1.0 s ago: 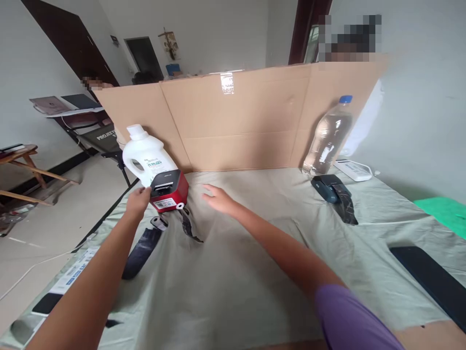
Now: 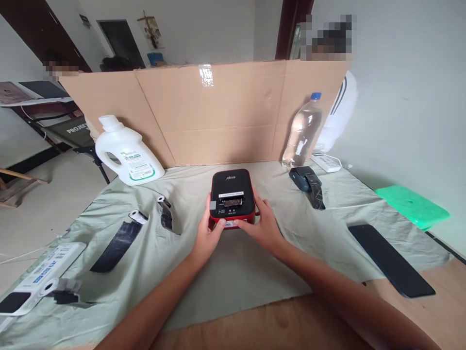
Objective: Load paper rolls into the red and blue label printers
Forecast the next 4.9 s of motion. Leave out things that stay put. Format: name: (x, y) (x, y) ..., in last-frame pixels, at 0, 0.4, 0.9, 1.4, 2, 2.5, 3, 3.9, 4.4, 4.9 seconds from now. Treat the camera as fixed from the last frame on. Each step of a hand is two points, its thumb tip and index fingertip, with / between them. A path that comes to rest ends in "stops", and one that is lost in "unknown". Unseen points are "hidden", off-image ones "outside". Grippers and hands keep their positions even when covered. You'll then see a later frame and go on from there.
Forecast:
red and black label printer: (232, 198) (233, 211) (234, 210) (232, 214) (231, 215) (228, 209) (225, 205) (231, 213) (232, 208) (232, 212)
thin black paper roll: hidden hidden hidden hidden hidden (136, 220) (141, 233) stops
black paper roll with white ends: (165, 205) (165, 205) (165, 205) (165, 205) (165, 205) (165, 208) (165, 210) (234, 198) (234, 203) (230, 208)
left hand: (224, 214)/(209, 191) (226, 228)/(212, 206) (210, 222)/(219, 219) (209, 222)/(219, 219) (210, 222)/(220, 217) (209, 221)/(219, 216) (212, 225)/(220, 212) (216, 228)/(220, 215) (226, 237)/(230, 224) (225, 235)/(230, 225)
right hand: (236, 219)/(249, 184) (236, 232)/(249, 199) (240, 230)/(248, 203) (253, 205)/(254, 184) (237, 207)/(237, 204) (134, 222)/(137, 220) (138, 211)/(148, 205) (235, 198)/(235, 192) (236, 205)/(235, 200) (243, 178)/(238, 179)

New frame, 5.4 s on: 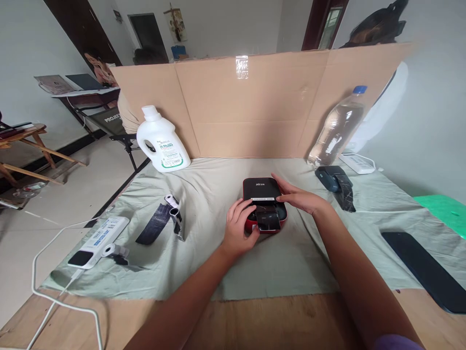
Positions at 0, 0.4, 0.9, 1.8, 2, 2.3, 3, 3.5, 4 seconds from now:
red and black label printer: (263, 203) (263, 204) (261, 202) (174, 173) stops
dark blue label printer: (331, 179) (331, 179) (331, 179) (331, 179) (331, 179) (331, 179) (330, 179) (249, 202) (254, 206)
left hand: (255, 225)/(256, 208) (255, 226)/(254, 207) (259, 228)/(250, 192) (173, 185)/(170, 168) unknown
right hand: (276, 197)/(271, 173) (276, 199)/(273, 172) (270, 231)/(272, 197) (177, 185)/(184, 163) (189, 186)/(193, 169) (268, 195)/(266, 184) (319, 181)/(334, 170) (242, 207)/(254, 181) (243, 210)/(259, 189)

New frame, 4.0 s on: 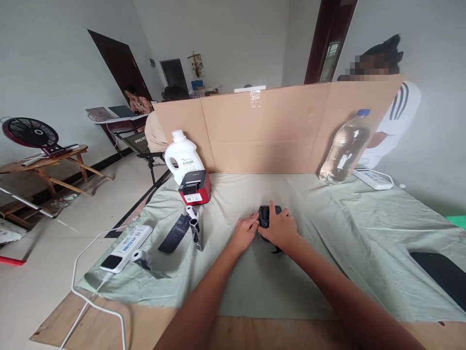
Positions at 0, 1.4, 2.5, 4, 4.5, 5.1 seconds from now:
thick black paper roll with white ends: hidden hidden (272, 216) (267, 189) (263, 188) (262, 195)
left hand: (258, 221)/(263, 213) (247, 232)/(263, 219) (250, 229)/(263, 218) (262, 191)/(255, 175) (260, 194)/(255, 175) (260, 197)/(255, 196)
right hand: (258, 223)/(273, 203) (272, 208)/(276, 210) (279, 206)/(277, 206) (276, 195)/(275, 193) (275, 188)/(271, 192) (267, 201)/(259, 198)

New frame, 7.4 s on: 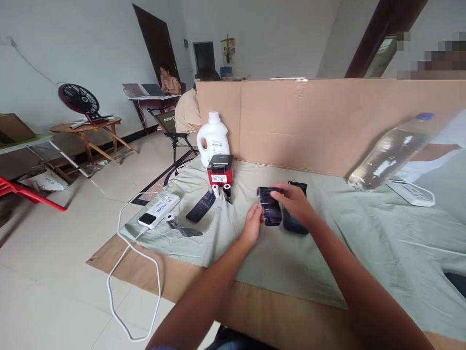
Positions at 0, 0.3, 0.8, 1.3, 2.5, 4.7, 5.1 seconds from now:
red and black label printer: (220, 170) (220, 170) (220, 170) (220, 170) (220, 170) (225, 166) (286, 170)
dark blue label printer: (296, 214) (296, 214) (296, 214) (300, 212) (293, 215) (388, 208) (388, 208)
thin black paper roll: (268, 197) (299, 205) (298, 206) (297, 206) hidden hidden hidden
left hand: (262, 202)/(268, 212) (278, 214)/(276, 217) (283, 225)/(281, 216) (294, 231)/(297, 216) (290, 233)/(282, 201) (219, 167)/(219, 166) (280, 176)/(274, 168)
right hand: (270, 193)/(268, 192) (307, 201)/(306, 201) (297, 203)/(296, 201) (304, 194)/(305, 187) (295, 197)/(293, 204) unknown

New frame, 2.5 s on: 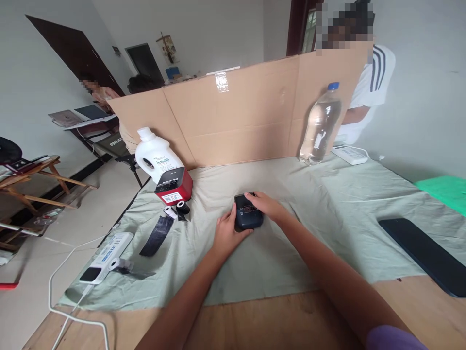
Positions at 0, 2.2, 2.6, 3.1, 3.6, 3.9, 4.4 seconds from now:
red and black label printer: (174, 186) (175, 180) (228, 170) (247, 199) stops
dark blue label printer: (248, 212) (331, 174) stops
left hand: (251, 230)/(237, 201) (165, 186)/(167, 184) (216, 181)/(214, 173) (238, 215)/(232, 201) (234, 215)/(228, 203) (233, 215)/(232, 209) (232, 215)/(231, 208)

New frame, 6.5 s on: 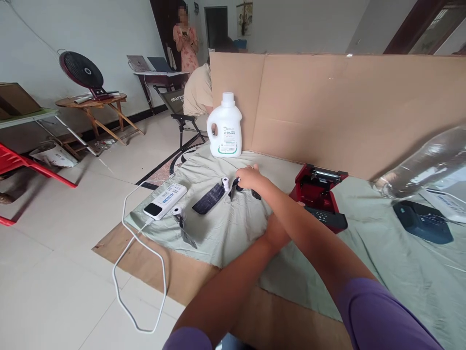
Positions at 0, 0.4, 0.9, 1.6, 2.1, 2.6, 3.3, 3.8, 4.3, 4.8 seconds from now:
thick black paper roll with white ends: (239, 183) (247, 178) (319, 182) (342, 188) (358, 176) (378, 174) (326, 200) (322, 202) stops
right hand: (241, 185)/(238, 182) (251, 179)/(242, 172) (323, 189)/(319, 174) (343, 193)/(337, 185) (353, 184)/(357, 177) (386, 178)/(374, 173) (326, 200)/(320, 195) (324, 203)/(317, 198) (344, 176)/(341, 176) (348, 178)/(344, 182)

